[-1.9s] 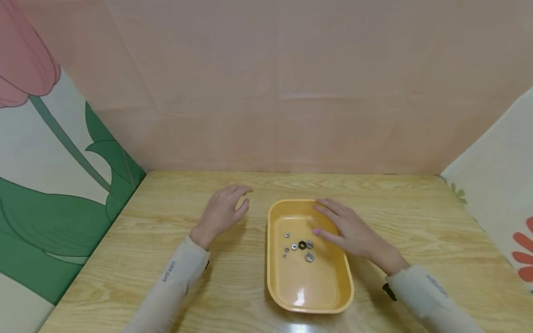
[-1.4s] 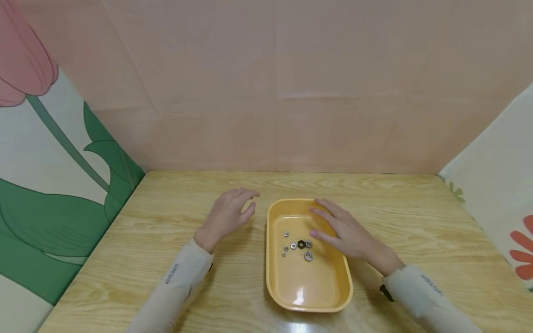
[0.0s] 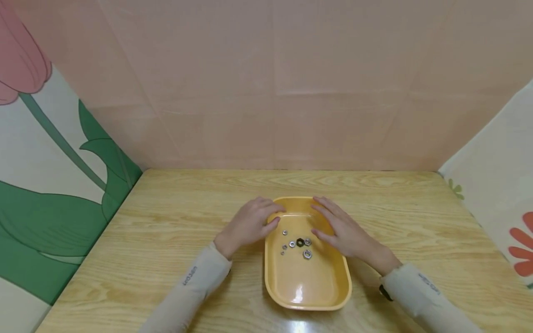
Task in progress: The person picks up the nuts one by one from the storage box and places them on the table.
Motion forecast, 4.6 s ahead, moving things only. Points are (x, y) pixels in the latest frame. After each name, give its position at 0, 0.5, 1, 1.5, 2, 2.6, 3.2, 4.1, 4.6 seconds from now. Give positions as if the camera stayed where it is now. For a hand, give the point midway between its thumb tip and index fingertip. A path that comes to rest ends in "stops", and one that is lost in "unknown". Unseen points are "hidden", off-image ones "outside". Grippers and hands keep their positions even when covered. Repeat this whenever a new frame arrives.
left hand: (293, 216) (297, 220) (301, 225) (303, 228) (300, 232) (293, 236) (289, 236) (295, 234) (297, 232)

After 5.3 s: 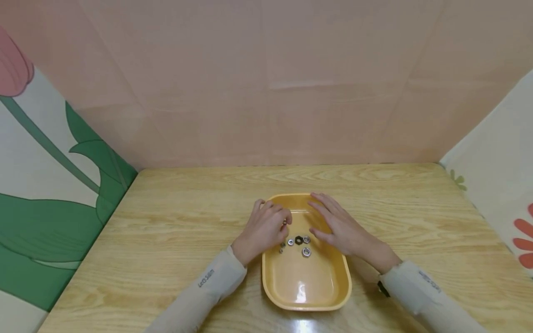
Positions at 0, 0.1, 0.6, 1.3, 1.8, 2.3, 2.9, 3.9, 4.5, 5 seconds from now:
small silver hex nut: (284, 222) (284, 222) (283, 219) (284, 214) (281, 212) (271, 207) (258, 202) (234, 199) (226, 199) (215, 199)
left hand: (296, 226) (295, 226) (295, 221) (295, 215) (293, 213) (285, 208) (272, 203) (247, 199) (240, 200) (228, 200)

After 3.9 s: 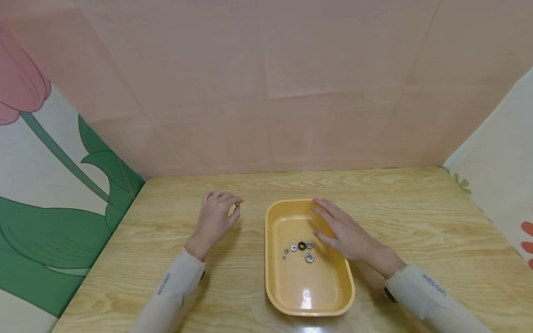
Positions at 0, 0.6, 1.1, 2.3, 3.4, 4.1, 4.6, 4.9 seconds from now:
small silver hex nut: (237, 204) (229, 204) (219, 205) (203, 210) hidden hidden hidden hidden
left hand: (250, 205) (243, 205) (232, 205) (218, 210) (210, 217) (209, 219) (211, 217) (217, 215)

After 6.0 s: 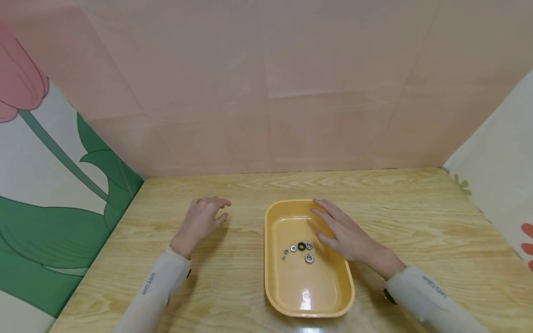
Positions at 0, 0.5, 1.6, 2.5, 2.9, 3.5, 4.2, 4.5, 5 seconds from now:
left hand: (238, 211) (243, 212) (256, 218) (272, 221) (278, 224) (287, 228) (293, 237) (295, 240) (297, 244)

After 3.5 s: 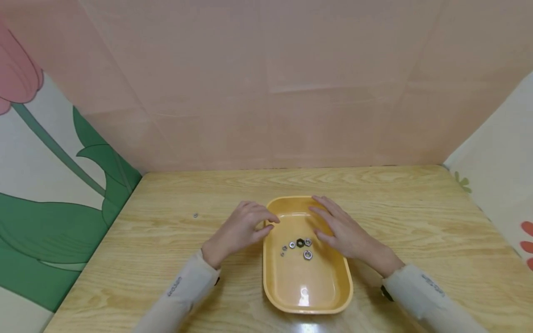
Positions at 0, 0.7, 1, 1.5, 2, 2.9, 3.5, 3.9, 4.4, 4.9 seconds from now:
left hand: (286, 225) (292, 234) (294, 238) (296, 241) (300, 245) (296, 253) (292, 254) stops

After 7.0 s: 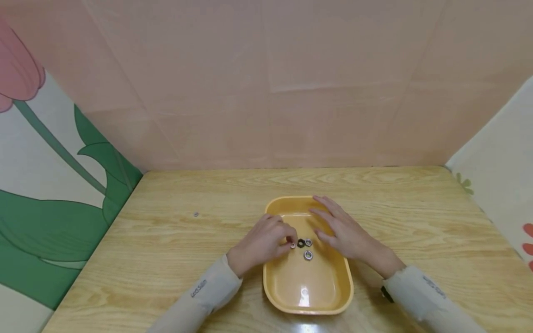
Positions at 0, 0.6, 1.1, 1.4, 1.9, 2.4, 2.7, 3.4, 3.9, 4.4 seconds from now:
left hand: (304, 247) (300, 236) (295, 230) (289, 225) (274, 218) (263, 216) (256, 215) (239, 217) (230, 219) (222, 223)

